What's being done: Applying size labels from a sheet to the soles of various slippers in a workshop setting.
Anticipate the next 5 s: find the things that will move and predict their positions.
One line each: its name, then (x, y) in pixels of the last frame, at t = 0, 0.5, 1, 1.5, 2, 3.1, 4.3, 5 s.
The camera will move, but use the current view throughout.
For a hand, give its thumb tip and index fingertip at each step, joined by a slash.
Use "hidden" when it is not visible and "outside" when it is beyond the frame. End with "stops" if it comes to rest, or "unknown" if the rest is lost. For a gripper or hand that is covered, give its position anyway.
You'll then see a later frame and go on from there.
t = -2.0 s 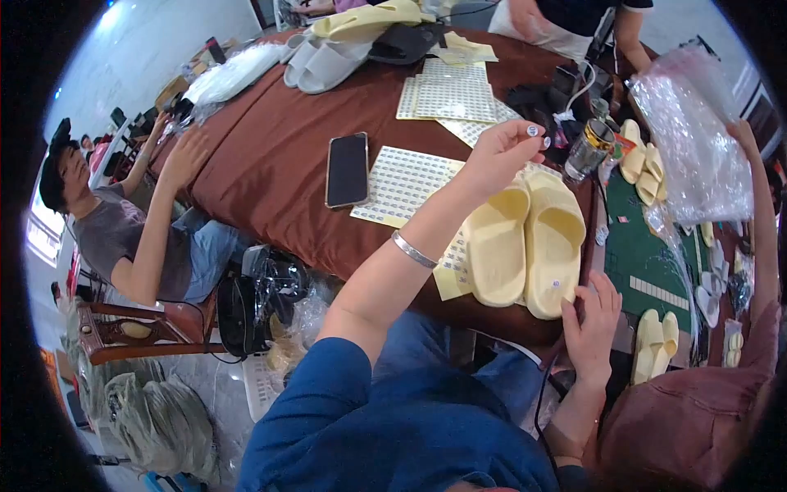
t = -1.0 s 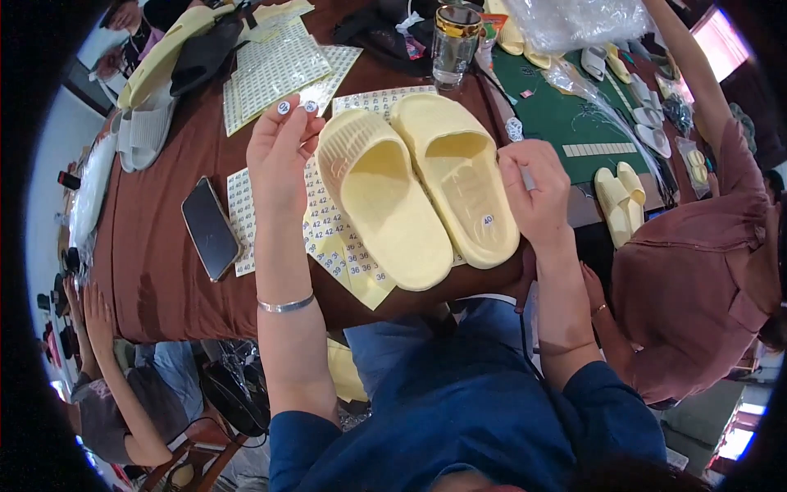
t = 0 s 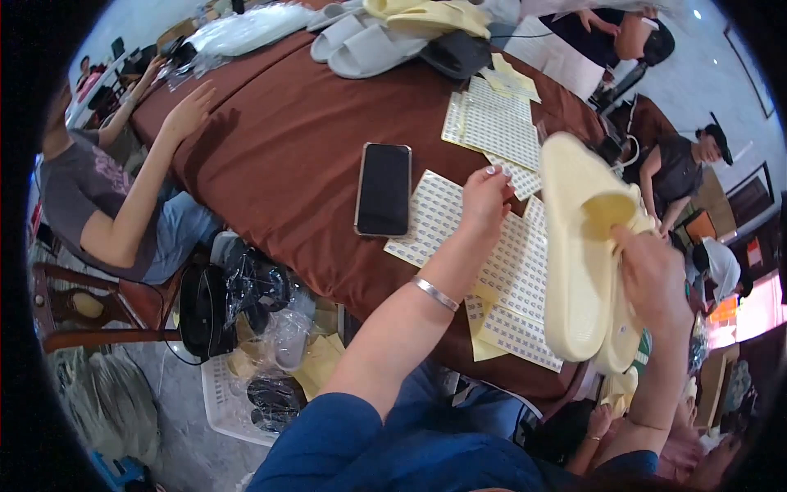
pair of yellow slippers: (593, 252) (315, 90) (305, 120) stops
pair of yellow slippers: (619, 389) (619, 389) (619, 389) (619, 389) (571, 333) (570, 324) (553, 314) (553, 314)
round size 40 sticker: (491, 171) (499, 177) (507, 184) (515, 191) (509, 189) (521, 159) (571, 317) (567, 323)
round size 36 sticker: hidden hidden hidden hidden (511, 203) (541, 171) hidden hidden
left hand: (503, 173)/(504, 168) (517, 179)/(530, 173) (509, 177)/(513, 181) (518, 197)/(519, 194) (506, 195)/(513, 192) (524, 176)/(528, 160) (562, 316)/(567, 323) (558, 324)/(552, 325)
right hand: (623, 259)/(612, 232) (339, 55)/(338, 41) (416, 260)/(415, 249) (622, 356)/(621, 359) (571, 325)/(582, 332) (584, 333)/(595, 332) (583, 327)/(589, 316) (571, 335)/(582, 324)

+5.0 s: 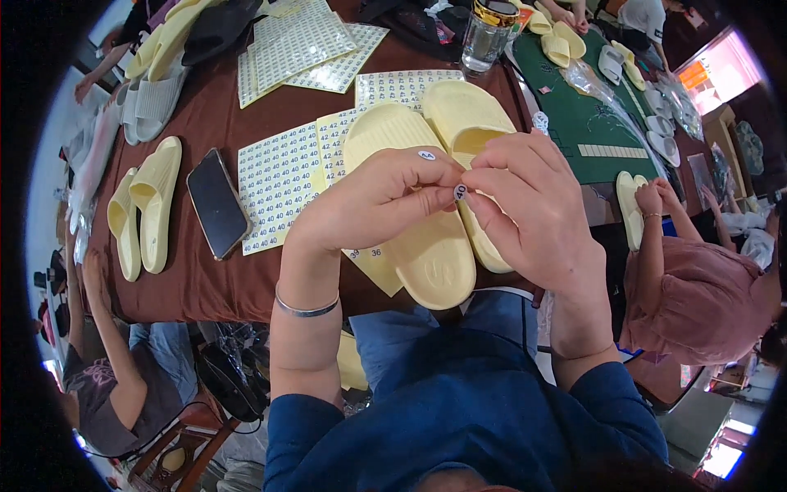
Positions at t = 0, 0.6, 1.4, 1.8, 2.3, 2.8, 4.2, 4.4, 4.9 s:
pair of yellow slippers: (430, 191) (430, 191) (430, 191) (430, 191) (430, 191) (430, 191) (444, 136) (322, 84) (164, 167)
round size 40 sticker: (460, 193) (485, 210) (510, 227) (505, 230) (502, 227) (503, 224) hidden hidden hidden
round size 44 sticker: (427, 155) (427, 159) (365, 113) (359, 110) (362, 112) (352, 107) hidden hidden hidden
left hand: (451, 200)/(447, 204) (456, 206)/(461, 200) (415, 157)/(438, 134) (412, 156)/(431, 125) (417, 160)/(435, 126) (407, 156)/(425, 119) (305, 80)/(317, 74) (326, 74)/(337, 59) (335, 83)/(349, 75)
right hand: (477, 204)/(475, 185) (480, 207)/(472, 192) (519, 228)/(518, 224) (517, 232)/(519, 227) (514, 230)/(514, 225) (514, 227)/(515, 219) (456, 90)/(444, 70) outside outside

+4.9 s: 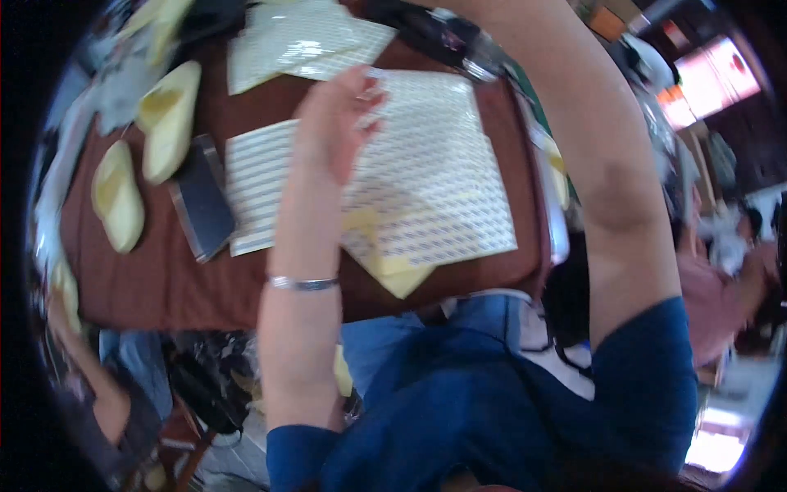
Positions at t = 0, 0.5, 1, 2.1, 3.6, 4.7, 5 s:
pair of yellow slippers: (609, 210) (609, 210) (549, 159) (519, 214) (469, 208) stops
round size 36 sticker: hidden (386, 107) hidden (316, 50) (490, 177) (496, 221) (494, 219)
left hand: (352, 75)/(362, 70) (362, 101)/(371, 96) (349, 109)/(362, 102) (289, 70)/(298, 41) (465, 183)/(479, 136) (452, 151)/(463, 110) (453, 150)/(463, 110)
right hand: outside (555, 171)/(559, 170) (528, 167)/(537, 164) (490, 194)/(506, 172) (502, 188)/(509, 182) (508, 230)/(511, 224) (508, 227)/(509, 221)

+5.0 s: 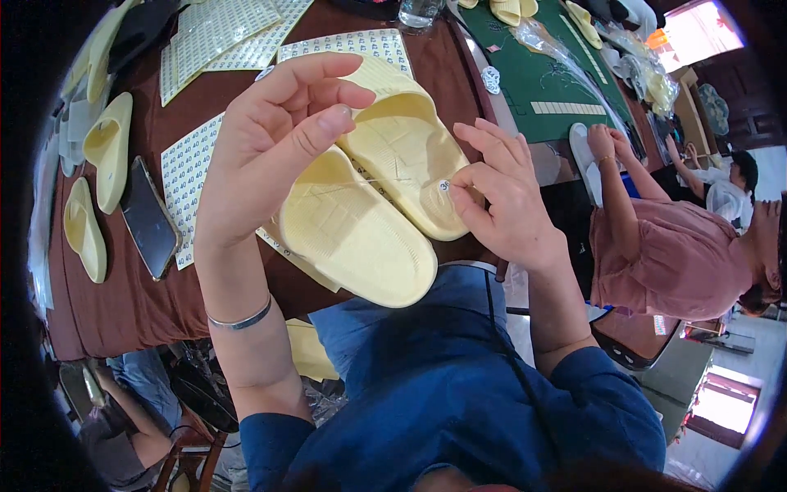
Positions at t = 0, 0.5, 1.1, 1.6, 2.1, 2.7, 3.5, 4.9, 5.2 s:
pair of yellow slippers: (379, 184) (379, 184) (359, 166) (127, 168) (68, 218) stops
round size 36 sticker: (444, 186) (443, 187) (433, 163) (183, 129) hidden hidden hidden hidden hidden
round size 44 sticker: (264, 73) (292, 85) (151, 104) (88, 130) (156, 112) (276, 107) (216, 101) stops
sheet of size 42 labels: (327, 105) (327, 105) (327, 105) (327, 105) (327, 105) (327, 105) (318, 97) (331, 80) (326, 80)
sheet of size 36 labels: hidden hidden hidden (367, 162) (358, 194) (349, 197) stops
left hand: (341, 119)/(358, 64) (356, 139)/(364, 83) (301, 143)/(323, 114) (89, 164)/(99, 130) unknown
right hand: (462, 194)/(463, 186) (460, 194)/(461, 181) (489, 187)/(488, 170) (482, 188)/(478, 169) (438, 193)/(417, 175) (451, 233)/(451, 210) (355, 154)/(351, 148) (330, 163)/(327, 151) (327, 157)/(321, 143)

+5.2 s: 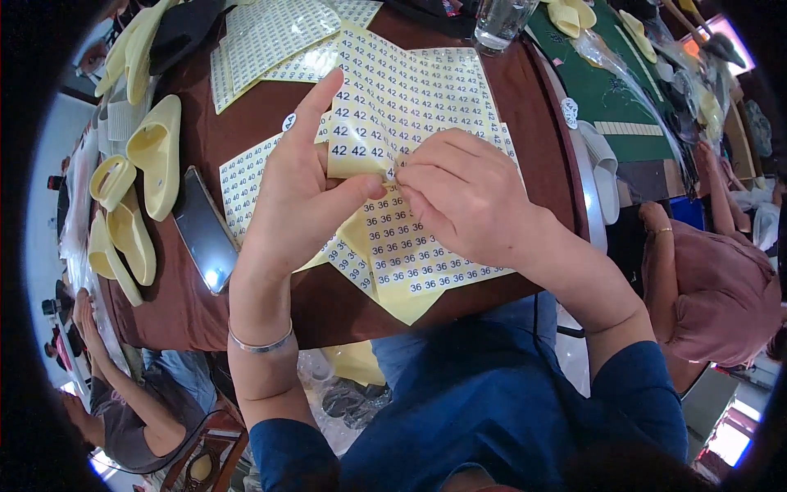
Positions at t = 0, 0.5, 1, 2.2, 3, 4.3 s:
round size 44 sticker: (289, 122) (319, 134) (345, 143) (282, 119) (287, 122) (349, 149)
sheet of size 42 labels: (406, 105) (409, 94) (415, 102) (393, 86) (388, 89) (413, 97)
round size 42 sticker: (391, 173) (402, 174) (426, 137) (302, 100) (301, 104) (371, 127)
round size 42 sticker: hidden hidden hidden (395, 140) (394, 143) (443, 110)
left hand: (377, 179)/(341, 79) (382, 175)/(351, 84) (381, 185)/(394, 101) (374, 151)/(356, 92) (380, 152)/(356, 95) (401, 173)/(407, 105)
right hand: (409, 192)/(406, 178) (409, 190)/(415, 180) (434, 158)/(434, 149) (427, 167)/(424, 155) (418, 175)/(409, 159) (448, 133)/(449, 124)

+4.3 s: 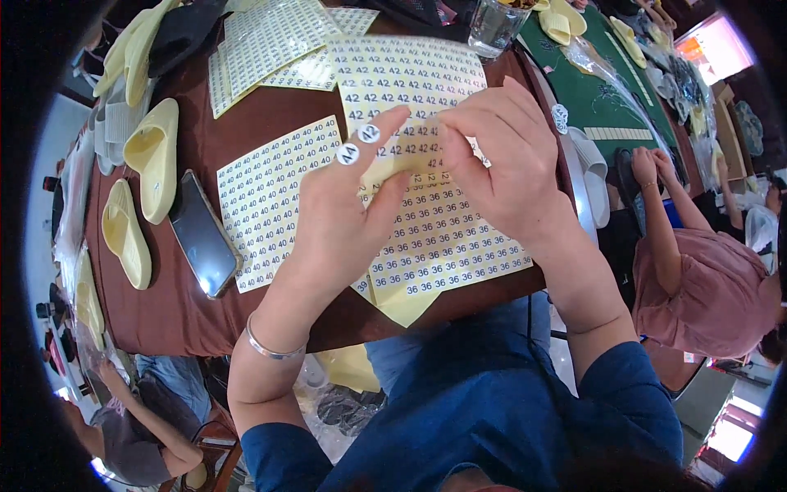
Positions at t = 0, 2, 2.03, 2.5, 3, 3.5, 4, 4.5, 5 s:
round size 44 sticker: (348, 154) (343, 130) (342, 127) (340, 164) (309, 316) (311, 292) (320, 296) (357, 295) (381, 279)
sheet of size 42 labels: (409, 105) (401, 99) (399, 98) (417, 137) stops
round size 42 sticker: (369, 133) hidden hidden (362, 161) (312, 293) (311, 267) (321, 271) (363, 269) (387, 255)
round size 42 sticker: (439, 117) hidden hidden (382, 159) (323, 269) (315, 243) (325, 246) (370, 242) (394, 234)
round size 36 sticker: hidden hidden hidden (414, 286) (414, 264) (409, 283) (416, 286) (406, 299) (395, 315)
left hand: (397, 177)/(404, 112) (382, 165)/(387, 127) (379, 165)/(386, 131) (377, 242)/(391, 161) (373, 305)/(351, 278) (395, 289)/(357, 247) (398, 295)/(340, 235) (407, 295)/(381, 245) (418, 298)/(397, 242)
right hand: (443, 139)/(444, 130) (446, 176)/(440, 163) (444, 188)/(439, 175) (477, 272)/(473, 250) (467, 279)/(453, 263) (448, 304)/(440, 290) (433, 303)/(430, 290) (434, 297)/(439, 291) (422, 325)/(415, 318)

